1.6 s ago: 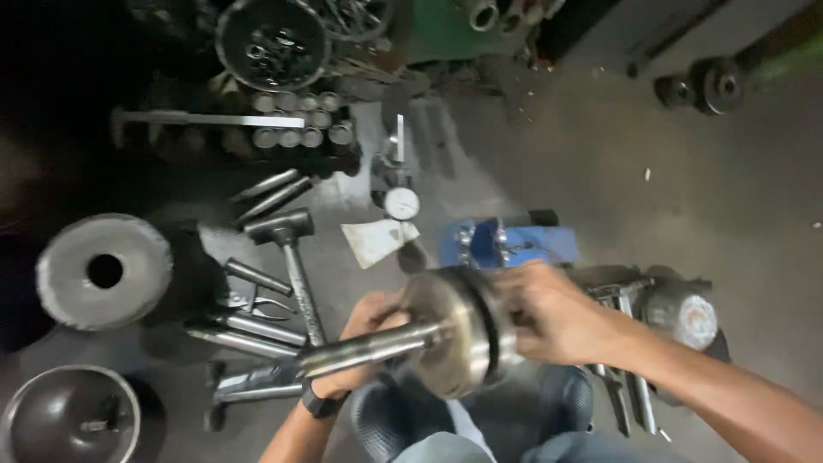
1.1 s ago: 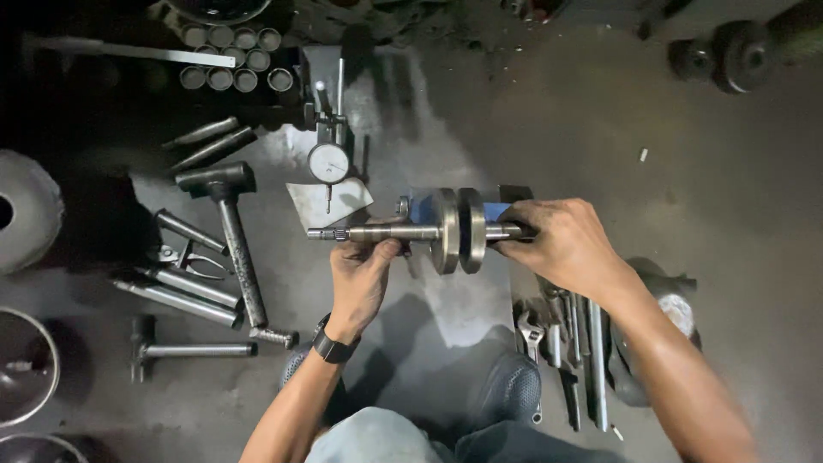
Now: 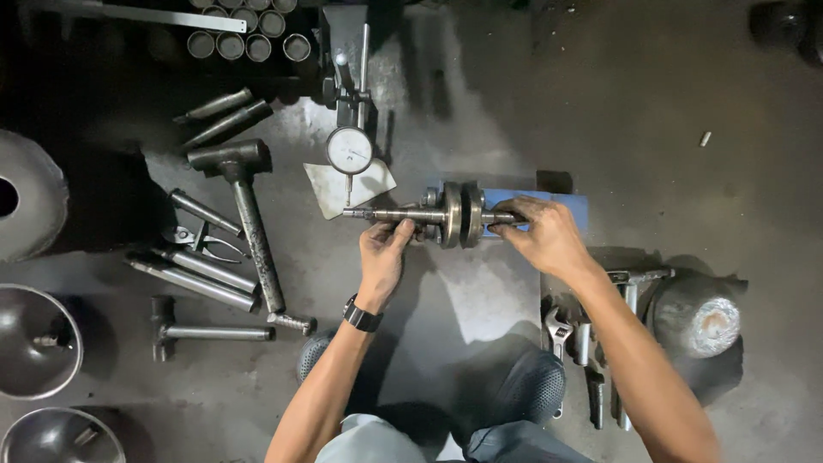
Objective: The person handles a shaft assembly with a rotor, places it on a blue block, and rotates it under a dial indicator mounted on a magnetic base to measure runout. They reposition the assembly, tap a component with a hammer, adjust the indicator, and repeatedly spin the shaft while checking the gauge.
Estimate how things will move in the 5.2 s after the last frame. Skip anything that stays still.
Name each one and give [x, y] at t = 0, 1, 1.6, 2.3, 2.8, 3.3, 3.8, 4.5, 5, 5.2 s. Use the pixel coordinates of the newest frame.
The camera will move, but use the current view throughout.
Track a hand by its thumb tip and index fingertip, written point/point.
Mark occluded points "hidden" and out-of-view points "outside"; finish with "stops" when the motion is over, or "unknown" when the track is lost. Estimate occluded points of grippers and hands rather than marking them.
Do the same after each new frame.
left hand: [410, 224]/[414, 223] [435, 239]/[432, 225] [435, 239]/[432, 230] [433, 236]/[428, 225] [431, 234]/[426, 221] [420, 223]/[423, 219] [418, 217]/[420, 216] [412, 229]/[408, 210] [430, 230]/[426, 217] [428, 230]/[426, 219]
right hand: [499, 230]/[498, 209] [512, 231]/[515, 212] [513, 227]/[509, 214] [522, 209]/[511, 222] [510, 227]/[509, 202] [531, 197]/[517, 203] [538, 197]/[531, 201] [556, 197]/[531, 211] [510, 208]/[505, 221] [508, 217]/[505, 217]

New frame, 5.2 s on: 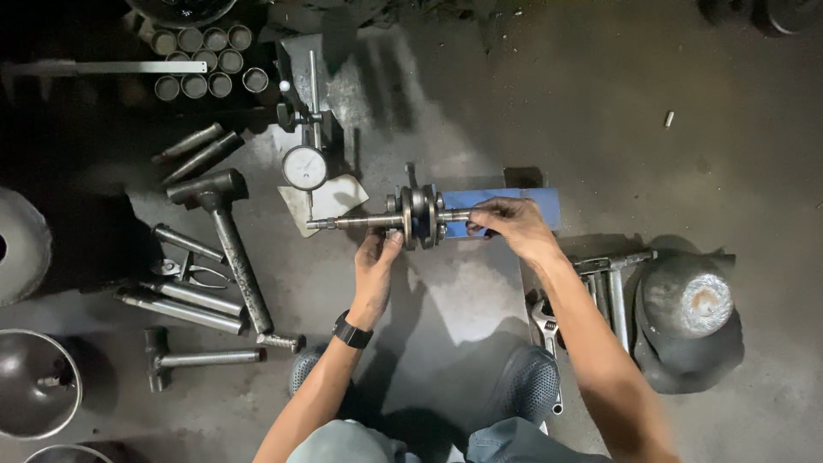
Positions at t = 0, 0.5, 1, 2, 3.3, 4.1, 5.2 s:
steel crankshaft assembly: [418, 217] [422, 216] [422, 218] [424, 221] [413, 263] [427, 275] [425, 219]
left hand: [398, 237]/[398, 227] [398, 235]/[397, 228] [397, 238]/[398, 232] [399, 240]/[400, 234] [336, 222]/[374, 216] [382, 229]/[382, 208] [383, 235]/[384, 225]
right hand: [474, 217]/[473, 217] [479, 211]/[479, 217] [481, 209]/[480, 220] [482, 212]/[478, 220] [492, 265]/[478, 268] [443, 270]/[442, 245] [472, 230]/[459, 216]

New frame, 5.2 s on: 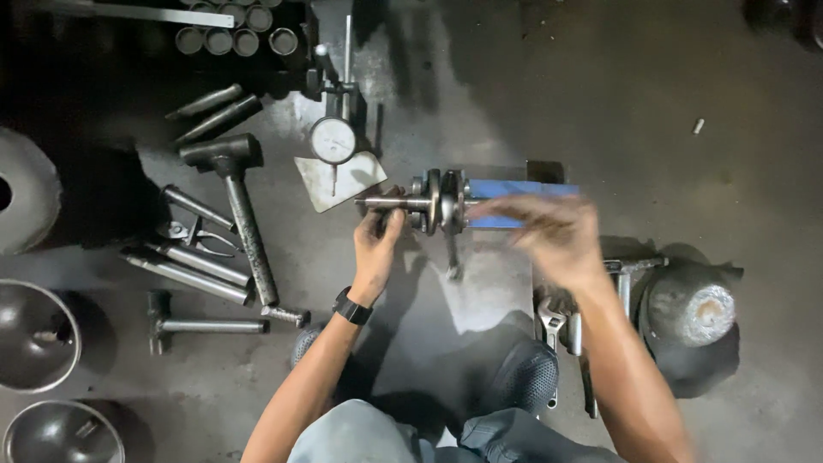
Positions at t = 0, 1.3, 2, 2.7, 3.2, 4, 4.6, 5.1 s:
steel crankshaft assembly: [444, 202] [435, 201] [439, 202] [448, 222] [450, 230] [455, 242] [452, 237] [451, 236]
dial indicator on magnetic stand: [336, 113] [336, 113] [336, 113] [336, 129] [387, 133] [391, 140] stops
left hand: [400, 214]/[400, 204] [413, 223]/[414, 215] [394, 225]/[389, 207] [327, 116]/[322, 108] [365, 139]/[361, 97] [384, 148]/[368, 95] stops
right hand: [504, 217]/[491, 201] [528, 196]/[521, 207] [525, 209]/[520, 189] [557, 200]/[532, 205] [552, 213]/[526, 226] [537, 231]/[538, 240] [530, 239]/[530, 232] [530, 230]/[527, 237]

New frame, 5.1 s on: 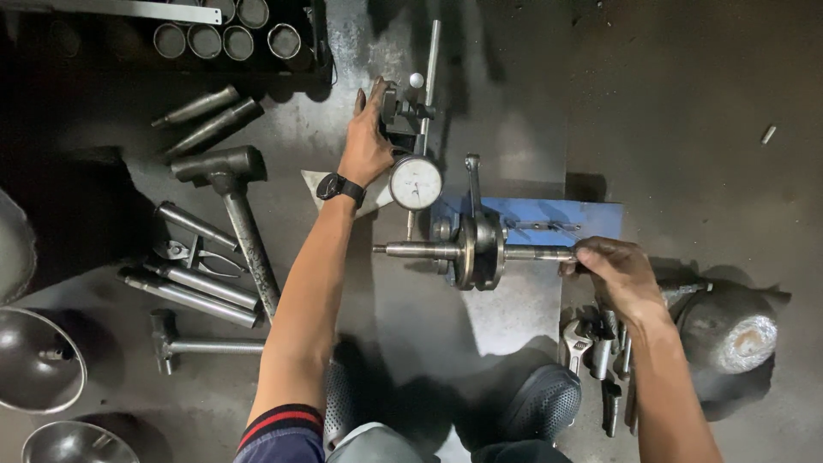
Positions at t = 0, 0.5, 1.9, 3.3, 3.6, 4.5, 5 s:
steel crankshaft assembly: [480, 251] [479, 251] [469, 229] [557, 353] [652, 387] outside [770, 370]
dial indicator on magnetic stand: [414, 148] [413, 148] [425, 127] stops
left hand: [403, 139]/[385, 79] [396, 139]/[384, 81] [440, 256]/[434, 231] [479, 286]/[512, 279] [679, 315]/[681, 324] [667, 337]/[655, 304] [664, 358]/[650, 305]
right hand: [575, 253]/[570, 257] [571, 268]/[573, 247] [570, 237]/[567, 231] [555, 325]/[530, 299] [754, 441]/[639, 293] outside [748, 389]/outside

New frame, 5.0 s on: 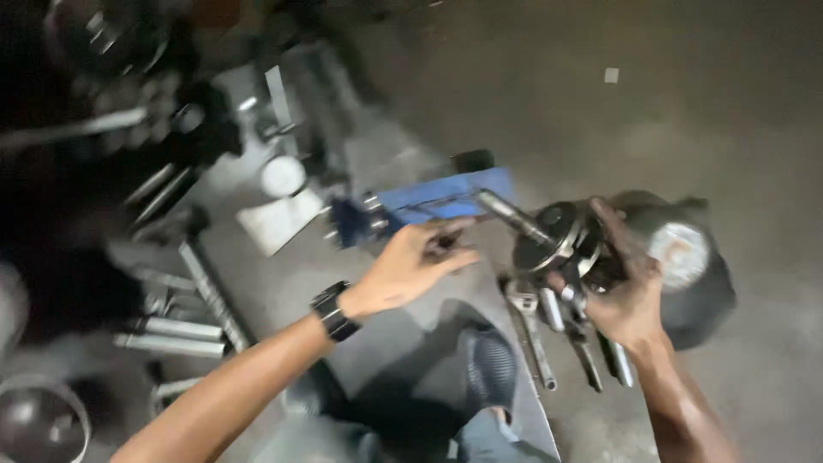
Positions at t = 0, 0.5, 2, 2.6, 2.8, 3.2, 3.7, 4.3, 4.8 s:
steel crankshaft assembly: [563, 247] [328, 216] [353, 218] stops
left hand: [466, 262]/[463, 229] [291, 236]/[286, 219] [335, 245]/[339, 234] [337, 244]/[343, 237] [336, 244]/[341, 235] stops
right hand: [558, 270]/[593, 204] [371, 223]/[363, 194] [434, 182]/[435, 194] [430, 196]/[432, 199] [424, 207]/[427, 197] [436, 190]/[439, 198] [430, 199]/[431, 193] [436, 194]/[441, 195] [429, 206]/[432, 194]

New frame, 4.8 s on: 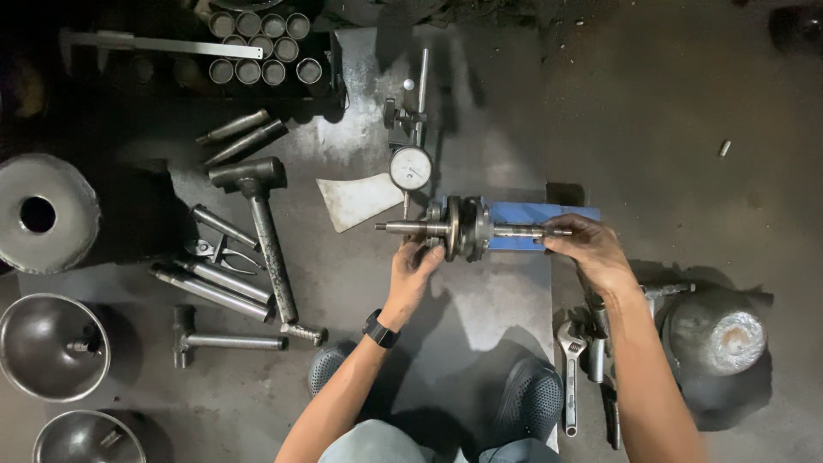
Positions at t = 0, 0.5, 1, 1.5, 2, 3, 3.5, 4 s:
steel crankshaft assembly: [464, 229] [462, 229] [461, 228] [572, 323] [211, 321] [106, 288] stops
small steel-handled hammer: [219, 341] [219, 341] [219, 341] [219, 341] [219, 341] [219, 341] [172, 302] outside
left hand: [440, 252]/[436, 237] [441, 252]/[438, 245] [416, 235]/[420, 235] [492, 303]/[499, 238] [165, 348]/[208, 320] [76, 312]/[110, 303] [70, 308]/[109, 301] [81, 304]/[121, 302]
right hand: [545, 242]/[545, 230] [549, 232]/[548, 233] [490, 216]/[498, 184] [672, 337]/[570, 216] [182, 264]/[205, 202] [254, 390]/[250, 347] [183, 317]/[195, 319] [19, 303]/outside

